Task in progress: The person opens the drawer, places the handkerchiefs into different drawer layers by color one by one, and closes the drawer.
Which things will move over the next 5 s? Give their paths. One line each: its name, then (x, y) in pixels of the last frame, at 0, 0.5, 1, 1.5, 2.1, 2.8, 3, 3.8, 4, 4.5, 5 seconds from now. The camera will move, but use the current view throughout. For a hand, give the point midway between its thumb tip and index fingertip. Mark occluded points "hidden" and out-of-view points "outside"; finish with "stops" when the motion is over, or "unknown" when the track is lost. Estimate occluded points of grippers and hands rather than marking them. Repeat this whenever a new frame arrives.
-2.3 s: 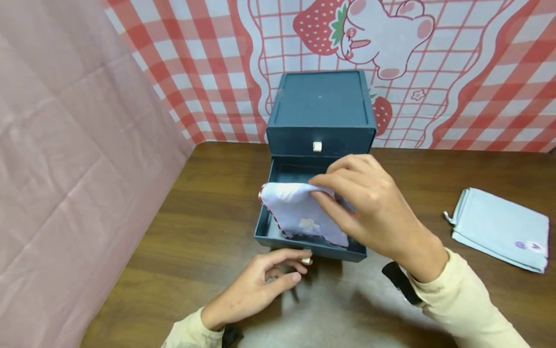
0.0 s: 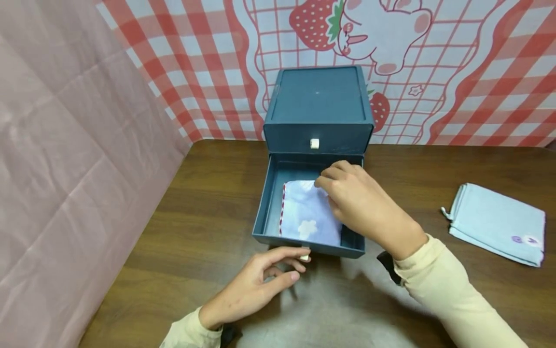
lavender handkerchief with red striped trim: (308, 212) (296, 215) (294, 207) (298, 202) (329, 202) stops
teal plastic drawer with white knob: (308, 245) (306, 245) (305, 244) (307, 244) (307, 245) (310, 246) (315, 245) (317, 225) (316, 222) (315, 210) (317, 193)
left hand: (309, 261) (308, 260) (308, 261) (309, 261) (310, 261) (311, 260) (314, 257) (317, 238) (315, 233) (314, 221) (316, 205)
right hand: (326, 189) (309, 205) (311, 215) (310, 209) (336, 221) (411, 232) (428, 227) (475, 211) (480, 208) (479, 205) (490, 209)

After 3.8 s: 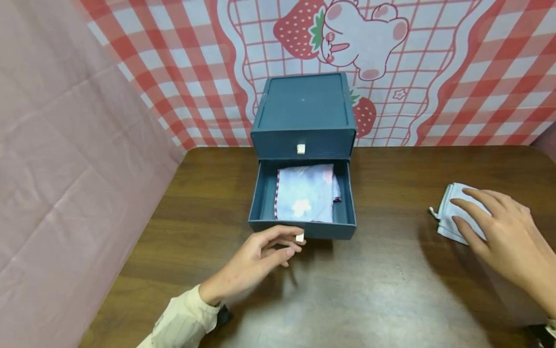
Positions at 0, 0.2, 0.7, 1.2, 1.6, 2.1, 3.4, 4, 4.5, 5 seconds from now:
teal plastic drawer with white knob: (302, 227) (301, 224) (300, 212) (302, 196) (302, 185) (306, 174) stops
left hand: (304, 240) (303, 235) (301, 223) (304, 208) (305, 194) (306, 181) (303, 168) stops
right hand: (456, 210) (462, 206) (464, 203) (476, 207) (483, 206) (486, 208) (478, 210) (481, 204) (491, 210) unknown

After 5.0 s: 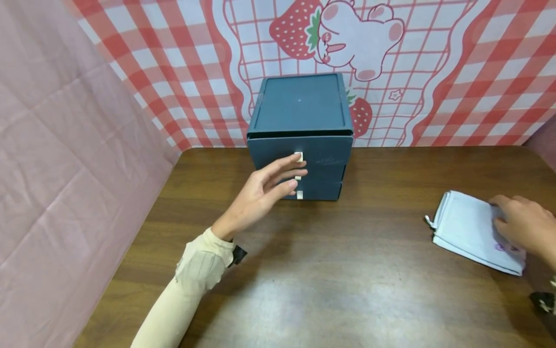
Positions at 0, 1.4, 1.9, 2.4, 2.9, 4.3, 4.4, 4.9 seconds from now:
light blue handkerchief with purple motif: (476, 231) (476, 232) (478, 233) (478, 232) (476, 232) (462, 235) (463, 235) (457, 234)
teal plastic drawer with white knob: (300, 151) (297, 162) (297, 166) (296, 172) (295, 178) (294, 192) stops
left hand: (304, 169) (301, 197) (299, 208) (296, 220) (290, 234) (290, 264) stops

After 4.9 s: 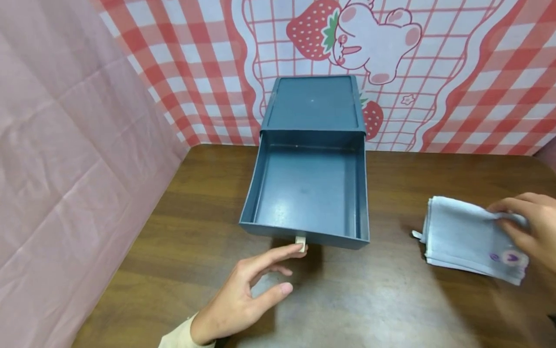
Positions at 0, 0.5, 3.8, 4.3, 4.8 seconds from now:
light blue handkerchief with purple motif: (474, 239) (469, 235) hidden (290, 192) (294, 197)
teal plastic drawer with white knob: (308, 190) (308, 191) (302, 217) (304, 224) (304, 228)

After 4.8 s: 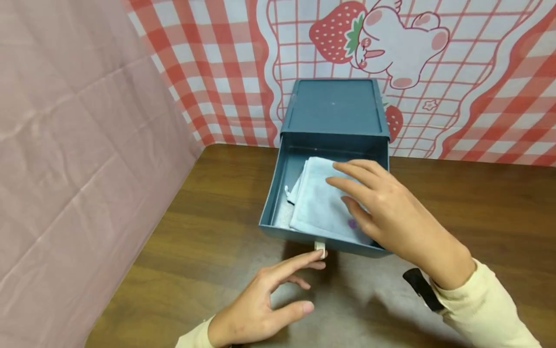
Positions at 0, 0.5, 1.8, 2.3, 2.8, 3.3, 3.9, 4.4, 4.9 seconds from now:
light blue handkerchief with purple motif: (325, 200) (325, 197) (333, 194) (375, 189) stops
teal plastic drawer with white knob: (326, 232) (328, 237) (328, 236) (331, 237) (335, 236) (336, 232) (338, 207) (335, 179) (336, 159)
left hand: (321, 276) (322, 278) (325, 276) (327, 274) (331, 269) (333, 260) (335, 234) (334, 205) (337, 181)
right hand: (341, 190) (325, 216) (350, 201) (419, 236) (432, 280) (424, 289) (430, 302) stops

